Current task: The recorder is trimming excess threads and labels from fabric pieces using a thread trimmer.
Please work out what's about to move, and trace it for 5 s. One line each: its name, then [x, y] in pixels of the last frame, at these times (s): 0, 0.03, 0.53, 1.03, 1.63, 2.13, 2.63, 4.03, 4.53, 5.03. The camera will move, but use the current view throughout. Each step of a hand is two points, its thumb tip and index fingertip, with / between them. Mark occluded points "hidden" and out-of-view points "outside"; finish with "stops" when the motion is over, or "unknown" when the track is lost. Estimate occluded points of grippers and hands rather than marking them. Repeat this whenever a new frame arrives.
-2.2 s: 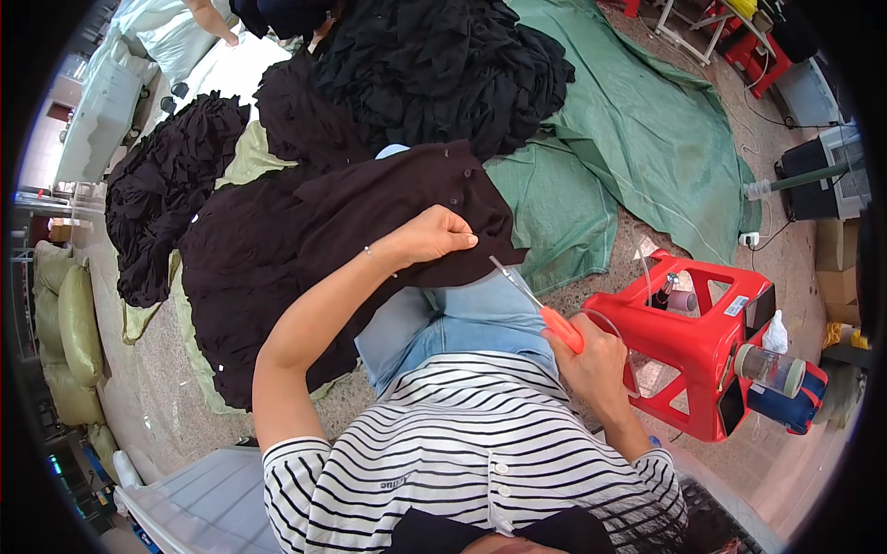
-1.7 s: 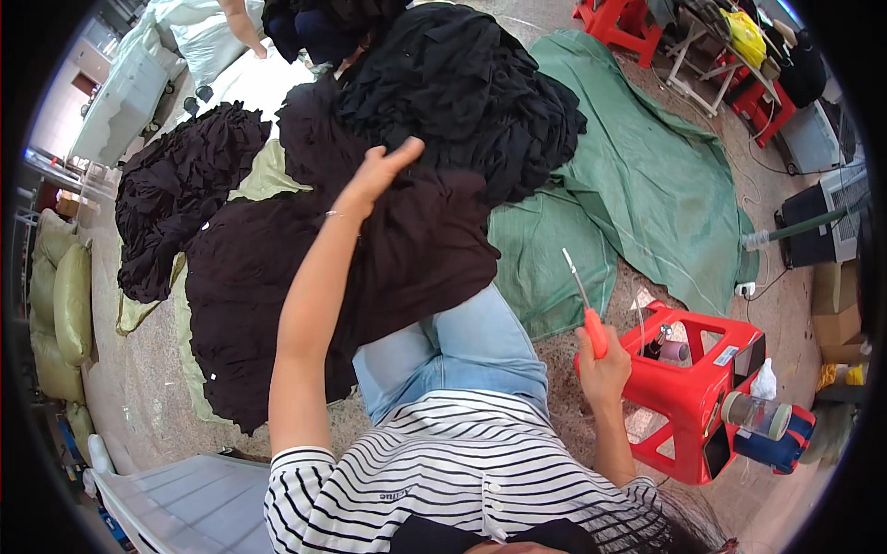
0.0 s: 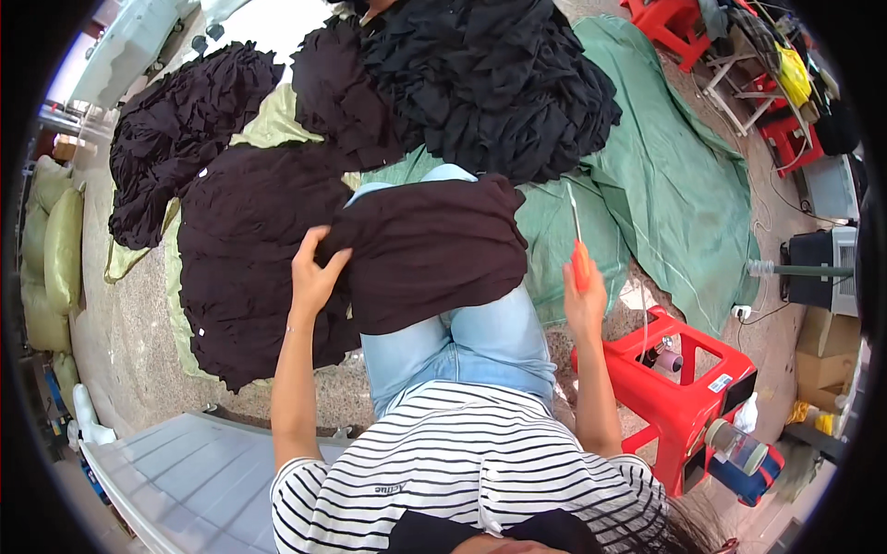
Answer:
orange-handled thread trimmer: [579, 258] [575, 250] [568, 228] [520, 203] [668, 192] [583, 284] [566, 350] [528, 339] stops
dark brown buttoned fabric piece: [432, 252] [431, 251] [428, 301] [437, 301] [432, 283] [440, 261] [439, 283] [436, 296] stops
left hand: [341, 250]/[329, 233] [340, 260]/[327, 244] [376, 412]/[370, 391] [384, 290]/[367, 272] [243, 277]/[224, 284] [435, 293]/[440, 285] [500, 273]/[503, 252] [447, 264]/[451, 254] stops
right hand: [565, 265]/[575, 257] [563, 257]/[571, 251] [552, 234]/[563, 225] [508, 220]/[514, 206] [638, 212]/[666, 168] [572, 301]/[590, 268] [556, 364]/[574, 354] [520, 356]/[538, 343] stops

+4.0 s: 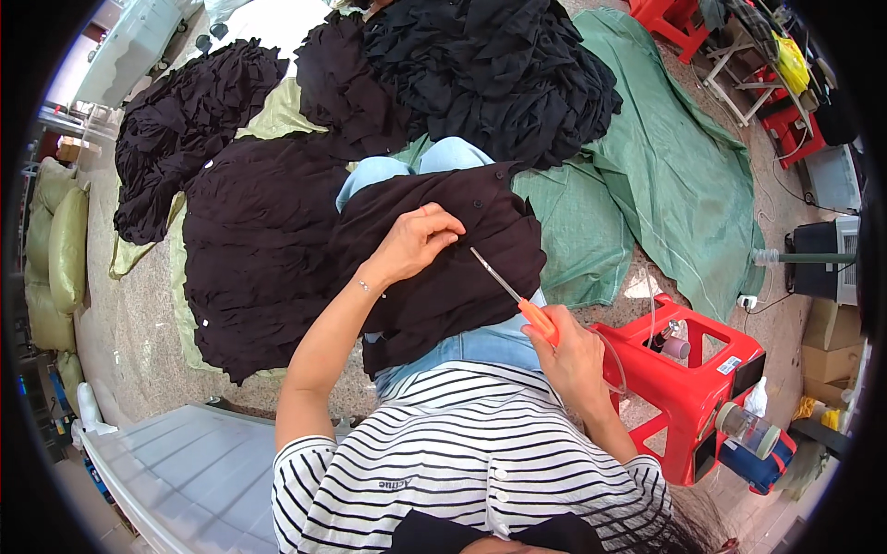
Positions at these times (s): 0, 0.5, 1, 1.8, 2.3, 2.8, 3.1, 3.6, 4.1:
orange-handled thread trimmer: [534, 313] [530, 311] [530, 310] [544, 285] [565, 275] [620, 272] [624, 273] [614, 250] [607, 248]
dark brown buttoned fabric piece: [441, 274] [440, 279] [441, 280] [445, 269] [447, 271] [427, 264] [418, 277] [301, 31] [343, 85]
left hand: [452, 240]/[455, 231] [457, 242]/[457, 235] [452, 237]/[452, 232] [471, 209]/[472, 197] [477, 212]/[475, 198] [518, 305]/[557, 250] [472, 243]/[495, 226] outside [364, 240]/[359, 204]
right hand: [526, 331]/[544, 317] [525, 328]/[545, 318] [523, 328]/[547, 325] [535, 299]/[560, 299] [553, 284]/[574, 279] [607, 278]/[619, 277] [611, 277]/[621, 275] [601, 250]/[612, 247] [592, 251]/[610, 241]

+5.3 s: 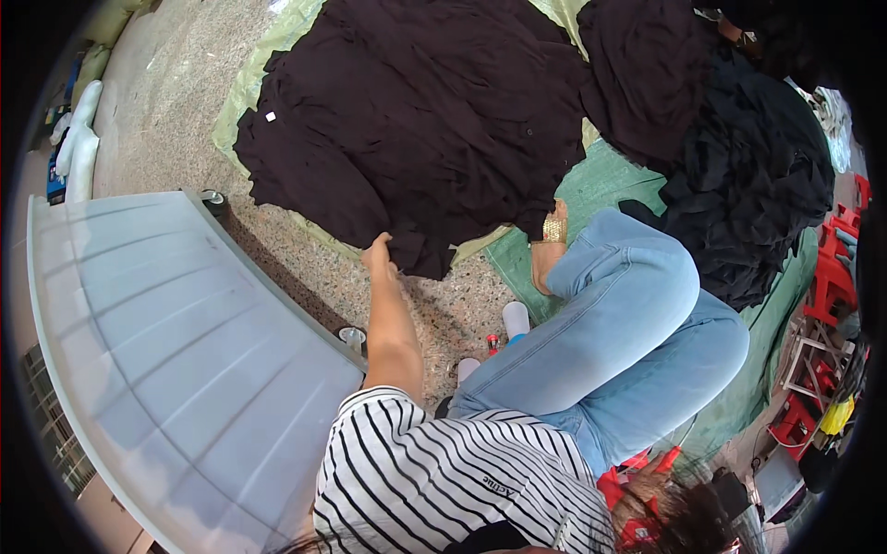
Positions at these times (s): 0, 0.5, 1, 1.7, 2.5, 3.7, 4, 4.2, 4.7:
orange-handled thread trimmer: [668, 458] [680, 414] [681, 420] [683, 431] [615, 398] [700, 482] [721, 454] [731, 500] [761, 502]
stack of dark brown fabric pieces: [340, 187] [268, 262] [671, 442] [652, 392] [642, 366] [658, 393] [636, 348] [597, 425] [597, 425]
dark brown buttoned fabric piece: hidden hidden hidden hidden hidden [666, 434] [658, 413] [681, 445] [665, 533]
left hand: [388, 233]/[375, 236] [228, 294]/[237, 277] [680, 478]/[681, 460] [553, 372]/[609, 283] [610, 377]/[679, 351] [572, 436]/[600, 417] [583, 384]/[608, 384] [566, 419]/[591, 428] [658, 545]/[657, 553]
right hand: [660, 453]/[666, 455] [672, 409]/[681, 411] [663, 416]/[663, 415] [671, 422]/[698, 419] [606, 388]/[650, 389] [702, 460]/[723, 464] [714, 441]/[740, 440] [734, 478]/[746, 486] [769, 483]/[782, 489]

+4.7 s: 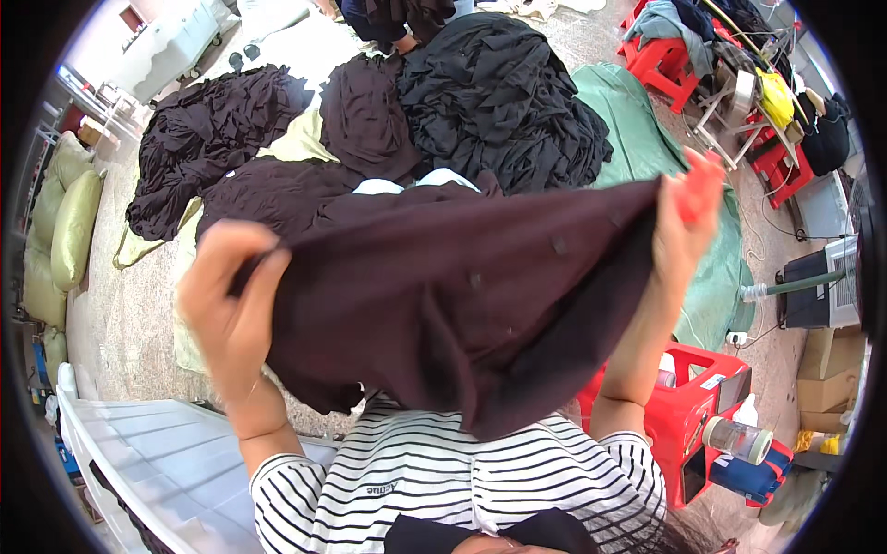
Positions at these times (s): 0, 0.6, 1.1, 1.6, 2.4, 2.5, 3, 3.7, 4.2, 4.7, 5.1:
orange-handled thread trimmer: [697, 191] [541, 287] [521, 300] [545, 278] [554, 285] [551, 297] [518, 322] [584, 323] [593, 327] [563, 338] [562, 336]
dark brown buttoned fabric piece: [464, 298] [434, 273] [430, 284] [434, 270] [435, 272] [431, 280] [425, 280] [430, 287] [435, 287] [432, 281] [431, 281]
left hand: [274, 248]/[266, 247] [439, 245]/[447, 228] [433, 240]/[432, 234] [450, 207]/[455, 189] [452, 225]/[460, 210] [440, 259]/[451, 251] [443, 250]/[433, 252] [480, 274]/[472, 266] [474, 268]/[479, 263] [483, 239]/[473, 245] [480, 231]/[474, 239]
right hand: [666, 173]/[693, 152] [525, 298]/[537, 274] [509, 310]/[534, 303] [529, 289]/[554, 285] [535, 290]/[556, 288] [530, 304]/[550, 299] [509, 332]/[535, 327] [563, 325]/[581, 320] [573, 327]/[589, 323] [546, 346]/[569, 344] [546, 342]/[569, 343]

